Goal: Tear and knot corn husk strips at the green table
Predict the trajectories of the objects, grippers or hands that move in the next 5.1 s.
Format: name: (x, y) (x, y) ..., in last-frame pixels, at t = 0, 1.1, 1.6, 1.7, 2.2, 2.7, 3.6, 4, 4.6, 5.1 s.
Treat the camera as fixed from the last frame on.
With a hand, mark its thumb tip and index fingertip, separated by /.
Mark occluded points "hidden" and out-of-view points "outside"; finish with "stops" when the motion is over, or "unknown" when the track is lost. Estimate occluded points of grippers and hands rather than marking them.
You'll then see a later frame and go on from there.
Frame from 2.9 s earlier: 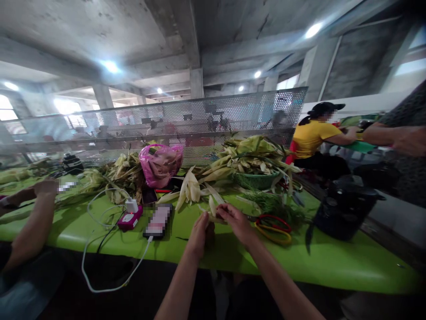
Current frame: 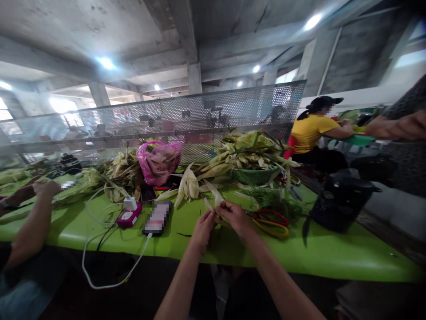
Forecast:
knotted corn husk strips: (215, 210) (208, 210) (206, 214) (206, 215) (216, 211) (217, 214) (215, 214) (209, 213) (207, 214) (210, 216)
left hand: (217, 212)/(219, 211) (206, 208)/(207, 206) (206, 208)/(207, 209) (205, 208)/(207, 209) (215, 213)/(216, 211) (216, 215)/(216, 212) (217, 218)/(216, 220) (207, 210)/(208, 210) (207, 211)/(206, 215) (207, 213)/(208, 211)
right hand: (217, 206)/(218, 211) (215, 216)/(219, 216) (209, 221)/(213, 227) (209, 221)/(213, 226) (218, 213)/(216, 208) (219, 208)/(220, 212) (214, 201)/(216, 207) (212, 215)/(213, 221) (211, 218)/(214, 222) (213, 213)/(210, 214)

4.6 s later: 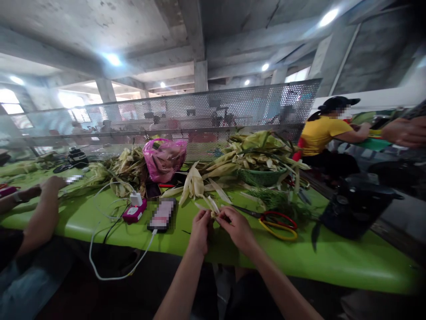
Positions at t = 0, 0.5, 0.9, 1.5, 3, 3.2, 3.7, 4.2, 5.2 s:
knotted corn husk strips: (214, 213) (217, 215) (222, 215) (222, 214) (217, 200) (216, 198) (214, 192) (214, 195) (223, 190)
left hand: (214, 210)/(212, 214) (214, 212)/(214, 211) (223, 216)/(220, 216) (227, 219)/(227, 217) (216, 197)/(214, 205) (214, 195)/(215, 202) (216, 193)/(214, 193) (214, 194)/(218, 196) (225, 190)/(223, 195)
right hand: (218, 218)/(220, 221) (219, 213)/(216, 213) (224, 207)/(224, 209) (218, 208)/(220, 211) (220, 196)/(223, 200) (223, 193)/(221, 191) (215, 192)/(215, 196) (216, 197)/(217, 200) (226, 189)/(226, 191)

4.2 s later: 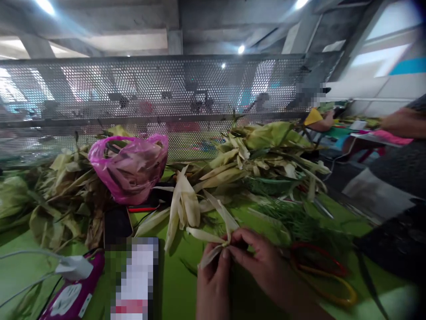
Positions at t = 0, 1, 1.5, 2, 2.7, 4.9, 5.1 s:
knotted corn husk strips: (224, 244) (241, 234) (239, 234) (241, 235) (245, 242) (226, 239) (229, 236)
left hand: (230, 251)/(231, 243) (246, 237)/(239, 240) (239, 234)/(237, 239) (236, 235)/(234, 232) (253, 246)/(250, 242) unknown
right hand: (228, 247)/(231, 251) (247, 234)/(245, 233) (241, 238)/(240, 231) (247, 232)/(244, 229) (242, 238)/(242, 238) (232, 261)/(229, 257) (242, 246)/(238, 243)

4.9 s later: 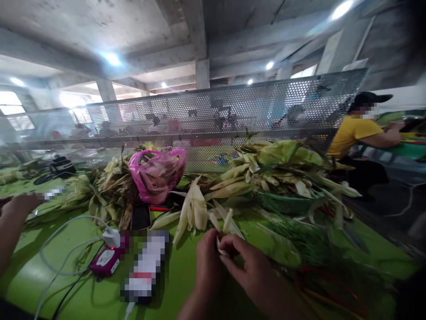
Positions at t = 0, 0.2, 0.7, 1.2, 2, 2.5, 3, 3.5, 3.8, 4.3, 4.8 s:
knotted corn husk strips: (221, 236) (225, 236) (227, 239) (225, 240) (221, 239) (225, 240) (228, 240) (223, 238) (232, 240) (227, 236) (225, 238)
right hand: (224, 255)/(221, 251) (234, 244)/(231, 241) (236, 248)/(235, 247) (234, 250)/(227, 245) (239, 254)/(225, 250) (232, 245)/(234, 250) (236, 238)/(238, 244) (235, 248)/(228, 245) (238, 236)/(237, 239) (232, 247)/(232, 247) (233, 244)/(230, 240)

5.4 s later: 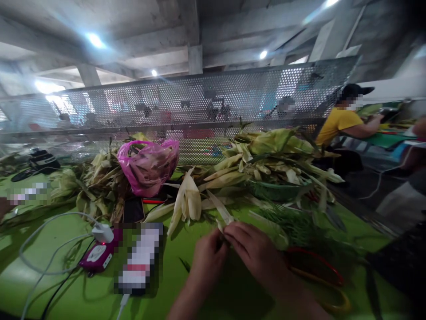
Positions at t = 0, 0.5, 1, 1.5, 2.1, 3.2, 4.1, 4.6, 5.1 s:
knotted corn husk strips: (222, 230) (228, 228) (229, 234) (226, 234) (227, 233) (228, 233) (230, 231) (217, 222) (217, 222)
left hand: (228, 239)/(232, 241) (231, 236)/(228, 246) (230, 237)/(232, 243) (229, 240)/(227, 247) (233, 235)/(224, 236) (229, 233)/(225, 234) (233, 234)/(226, 236) (220, 229)/(214, 229) (219, 224)/(223, 217)
right hand: (230, 237)/(221, 233) (231, 230)/(232, 234) (240, 222)/(235, 218) (230, 233)/(230, 237) (234, 231)/(234, 235) (243, 233)/(234, 235) (241, 229)/(235, 231) (229, 238)/(220, 232) (228, 232)/(222, 233)

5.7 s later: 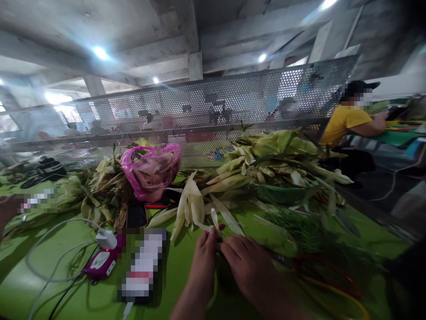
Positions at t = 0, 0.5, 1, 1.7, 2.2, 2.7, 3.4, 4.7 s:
knotted corn husk strips: (216, 230) (217, 230) (225, 235) (230, 237) (234, 243) (244, 256) (229, 235) (238, 243)
left hand: (216, 227)/(223, 226) (215, 225)/(223, 224) (222, 228)/(229, 227) (228, 233)/(231, 237) (244, 246)/(247, 246) (258, 276)/(268, 278) (226, 233)/(229, 230) (240, 243)/(245, 250)
right hand: (229, 248)/(224, 255) (230, 241)/(226, 234) (230, 239)/(232, 246) (236, 232)/(235, 233) (239, 232)/(236, 222) (232, 232)/(233, 235) (231, 240)/(236, 247) (241, 227)/(239, 225)

